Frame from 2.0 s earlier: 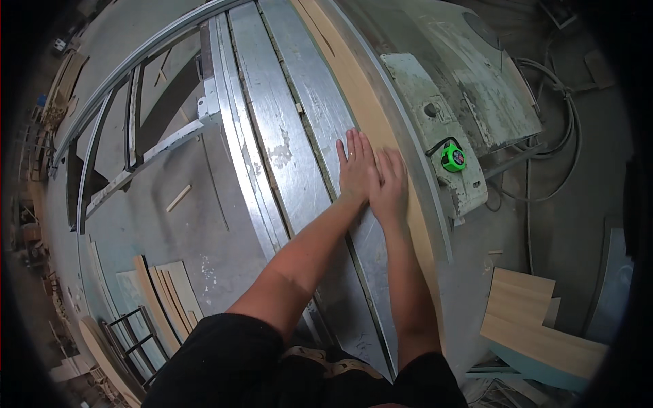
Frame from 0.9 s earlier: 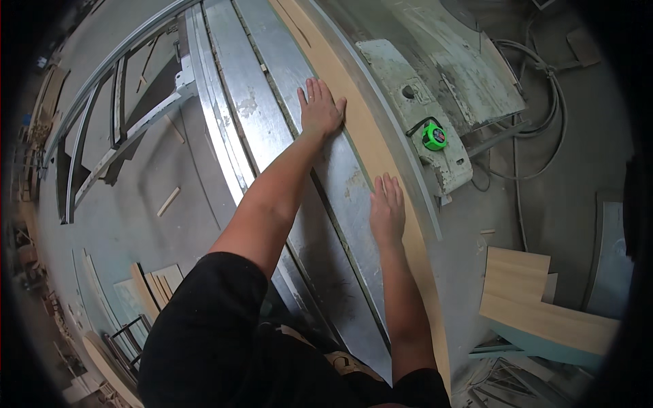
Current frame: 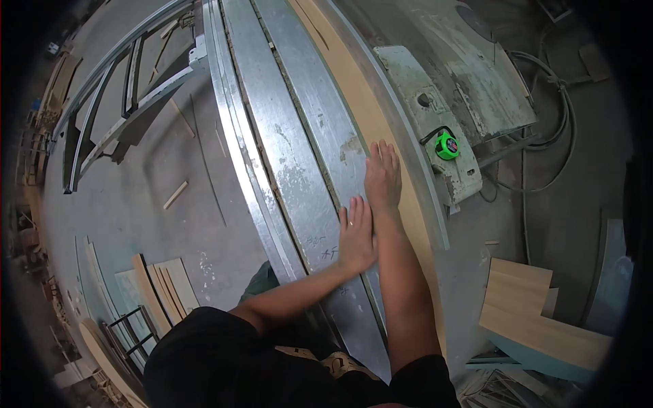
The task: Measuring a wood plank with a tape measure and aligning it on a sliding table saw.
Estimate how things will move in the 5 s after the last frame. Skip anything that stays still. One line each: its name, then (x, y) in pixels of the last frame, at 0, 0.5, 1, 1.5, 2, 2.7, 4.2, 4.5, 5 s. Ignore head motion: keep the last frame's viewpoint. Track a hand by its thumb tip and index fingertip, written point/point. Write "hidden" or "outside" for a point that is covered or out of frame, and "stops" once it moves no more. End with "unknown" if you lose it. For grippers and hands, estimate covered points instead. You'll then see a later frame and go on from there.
long wood plank: (375, 128) (369, 114) (361, 102) (361, 106) (385, 146) (374, 123) (373, 128) (367, 128) (364, 127)
metal sliding saw table: (288, 143) (284, 141) (281, 135) (275, 127) (277, 126) (279, 125) (282, 137) (290, 154) (300, 170)
left hand: (376, 232)/(365, 202) (404, 232)/(393, 203) (399, 214)/(390, 186) (391, 191)/(380, 161) unknown
right hand: (368, 162)/(375, 144) (359, 142)/(366, 126) (351, 126)/(357, 110) (357, 138)/(367, 120) (400, 256)/(408, 240) (401, 219)/(402, 208) (378, 163)/(375, 148) (370, 157)/(367, 143) (361, 145)/(361, 132)

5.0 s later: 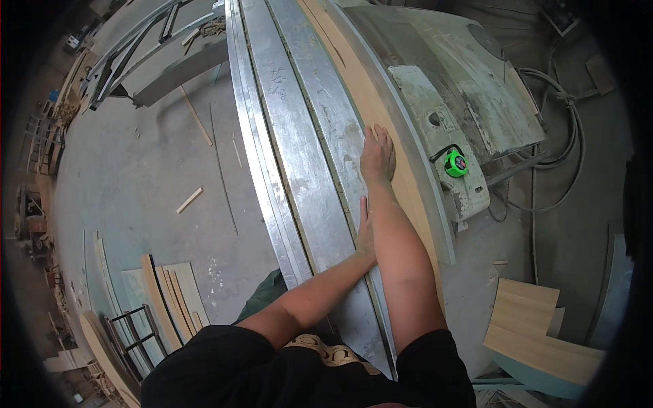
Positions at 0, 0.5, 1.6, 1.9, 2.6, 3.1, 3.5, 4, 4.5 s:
long wood plank: (373, 114) (381, 152) (402, 206) (405, 223) (401, 210) (396, 197) (391, 185) (387, 181) (385, 170)
metal sliding saw table: (292, 122) (288, 147) (325, 212) (326, 205) (315, 202) (316, 204) (310, 196) (309, 189) (310, 186)
left hand: (395, 222)/(394, 198) (393, 210)/(377, 181) (384, 184)/(366, 154) (385, 193)/(370, 167) (387, 265)/(379, 241) (411, 333)/(410, 307) (414, 313)/(409, 289) (394, 287)/(403, 269) (409, 284)/(403, 254)
right hand: (367, 139)/(370, 126) (393, 201)/(400, 185) (404, 288)/(414, 280) (405, 289)/(413, 279) (401, 270)/(409, 258) (394, 251)/(402, 238) (389, 238)/(397, 225) (382, 218)/(390, 205) (385, 209)/(392, 193)

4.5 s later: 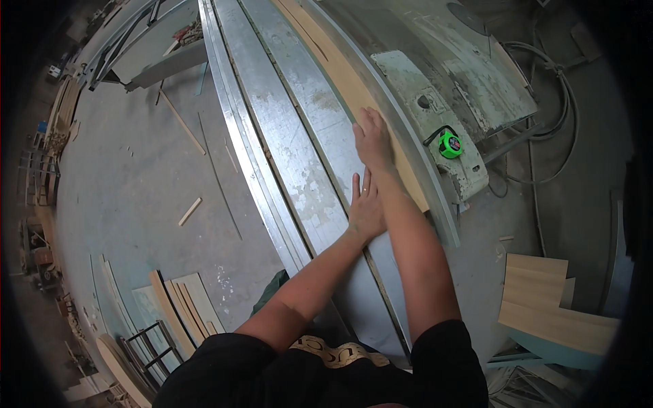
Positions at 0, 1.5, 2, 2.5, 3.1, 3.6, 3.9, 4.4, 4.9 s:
long wood plank: (352, 87) (360, 109) (360, 106) (366, 110) (366, 115) (373, 122) (379, 125) (384, 131) (388, 134)
metal sliding saw table: (276, 107) (289, 148) (290, 150) (291, 153) (292, 162) (295, 169) (298, 170) (304, 175) (310, 181)
left hand: (399, 209)/(387, 175) (394, 187)/(366, 147) unknown
right hand: (359, 126)/(365, 111) (408, 182)/(404, 171) (408, 178)/(403, 166) (410, 179)/(403, 165) (406, 172)/(400, 161) (407, 171)/(402, 161) (409, 173)/(404, 163) (414, 178)/(408, 167) (415, 179)/(411, 172)

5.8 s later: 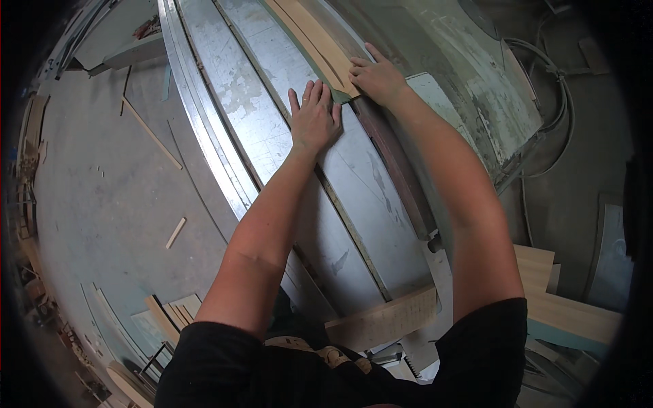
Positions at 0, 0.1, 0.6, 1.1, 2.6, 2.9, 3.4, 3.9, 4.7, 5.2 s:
long wood plank: (316, 33) (317, 33) (316, 30) (301, 12) outside outside (212, 75) (192, 67) (152, 174) (153, 384)
thin wood strip: (304, 43) (305, 43) (305, 40) (298, 34) (193, 17) (164, 20) (163, 31) hidden hidden hidden
metal sliding saw table: (237, 76) (237, 77) (239, 74) (228, 64) (374, 224) stops
left hand: (338, 104)/(325, 84) (339, 105)/(326, 84) (341, 107)/(329, 86) (344, 114)/(331, 91) (273, 141)/(268, 136) (223, 152)/(206, 124) (191, 131)/(180, 125) outside (168, 29)/(186, 32) unknown
right hand: (357, 79)/(357, 78) (359, 79)/(358, 78) (360, 79)/(359, 78) (353, 67)/(350, 64) outside (247, 32)/outside (299, 346)/(321, 325) (274, 389)/(290, 367) (242, 402)/outside outside

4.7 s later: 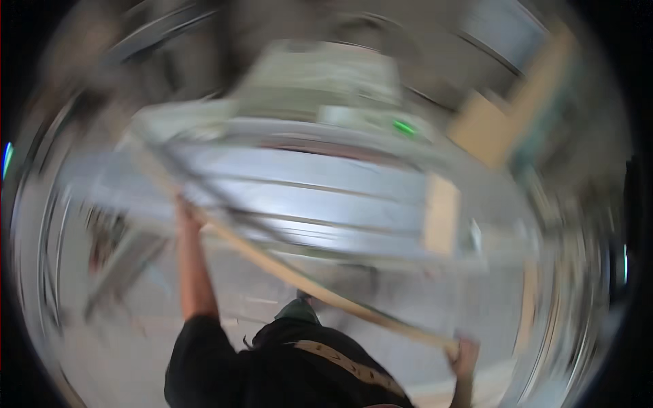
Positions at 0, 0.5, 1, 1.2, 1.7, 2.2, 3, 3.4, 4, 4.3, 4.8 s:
long wood plank: (265, 261) (399, 383) (477, 400) (485, 378) (451, 402) outside outside outside outside outside (419, 369)
left hand: (171, 188)/(180, 186) (238, 151)/(253, 149) (555, 342)/(542, 343) (524, 374)/(519, 371) outside/(453, 405) outside outside outside (431, 396)/(435, 388) (456, 350)/(457, 339) (480, 340)/(478, 333)
right hand: (443, 347)/(456, 330) outside outside outside outside outside outside outside outside outside outside

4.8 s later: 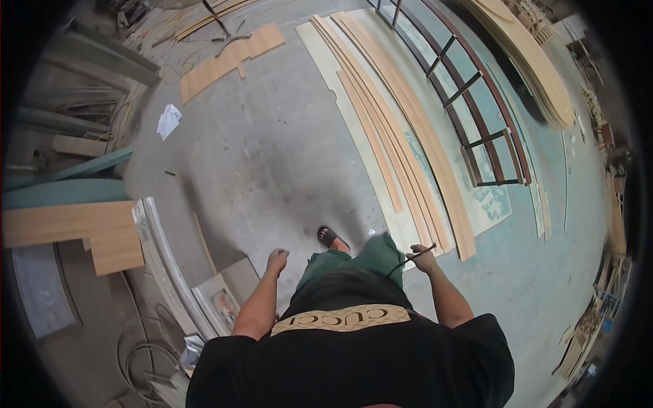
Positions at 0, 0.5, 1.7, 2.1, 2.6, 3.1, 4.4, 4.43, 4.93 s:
left hand: (288, 249)/(284, 249) (258, 162)/(255, 164) (260, 6)/(259, 10) outside outside outside outside outside outside
right hand: (407, 255)/(413, 248) (379, 221)/(383, 224) (334, 43)/(338, 49) outside outside outside outside outside outside

